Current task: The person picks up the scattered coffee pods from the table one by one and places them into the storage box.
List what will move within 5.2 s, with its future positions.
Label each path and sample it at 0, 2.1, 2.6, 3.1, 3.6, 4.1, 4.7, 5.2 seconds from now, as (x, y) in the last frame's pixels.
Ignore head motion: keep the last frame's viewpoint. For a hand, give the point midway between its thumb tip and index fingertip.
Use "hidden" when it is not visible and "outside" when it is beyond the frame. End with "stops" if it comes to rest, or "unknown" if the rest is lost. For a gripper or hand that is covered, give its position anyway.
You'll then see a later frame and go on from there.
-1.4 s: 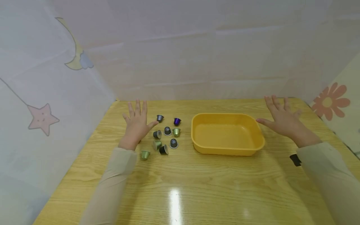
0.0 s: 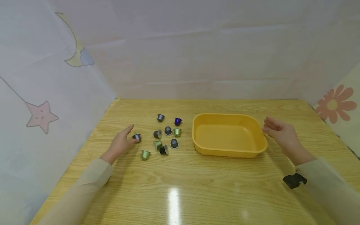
blue-gray coffee pod: (137, 137) (144, 131) (153, 132) (165, 131) (178, 132) (187, 132) (195, 132) (205, 135)
left hand: (139, 132) (147, 131) (157, 132) (169, 132) (182, 132) (190, 131) (201, 133) (211, 136)

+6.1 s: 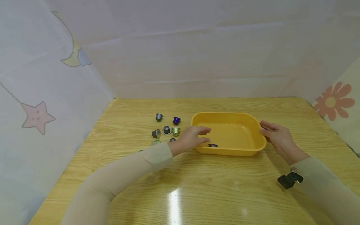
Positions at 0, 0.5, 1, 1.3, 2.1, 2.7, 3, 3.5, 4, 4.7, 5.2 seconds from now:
dark gray coffee pod: (156, 134) (156, 134) (156, 134) (156, 134) (156, 134) (156, 134) (158, 134) (157, 128) (165, 130) (176, 126) (185, 123)
left hand: (214, 135) (195, 131) (179, 129) (168, 128) (162, 131) (164, 133) (164, 133) (163, 128) (171, 129) (183, 125) (192, 122)

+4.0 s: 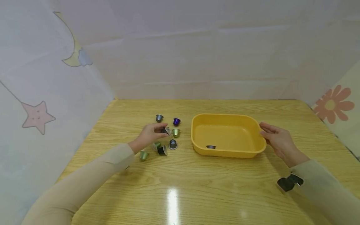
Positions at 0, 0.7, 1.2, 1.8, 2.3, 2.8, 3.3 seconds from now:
dark gray coffee pod: (165, 131) (177, 127) (186, 125) (197, 126) (202, 127) (206, 127) (209, 141)
left hand: (171, 130) (183, 126) (192, 124) (203, 126) (209, 127) (213, 128) (213, 127)

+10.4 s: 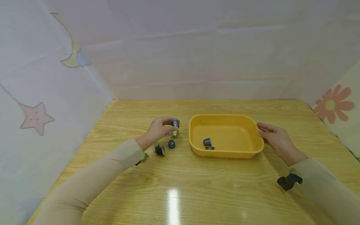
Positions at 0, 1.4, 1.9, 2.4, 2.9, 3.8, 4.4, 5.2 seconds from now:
blue-gray coffee pod: (175, 124) (208, 131) (214, 136) (245, 149) stops
left hand: (181, 124) (214, 133) (221, 137) (224, 138) (213, 132) (190, 122) (179, 119) (178, 120)

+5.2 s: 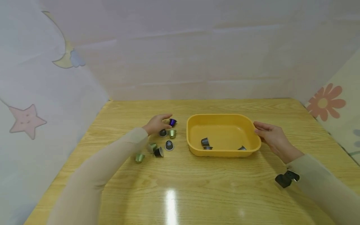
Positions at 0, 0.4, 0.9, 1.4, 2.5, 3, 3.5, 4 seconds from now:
purple coffee pod: (173, 122) (173, 122) (173, 123) (172, 119) (188, 121) (197, 121) (209, 121) (219, 123)
left hand: (175, 121) (177, 122) (178, 123) (178, 120) (194, 121) (203, 121) (216, 123) (223, 123)

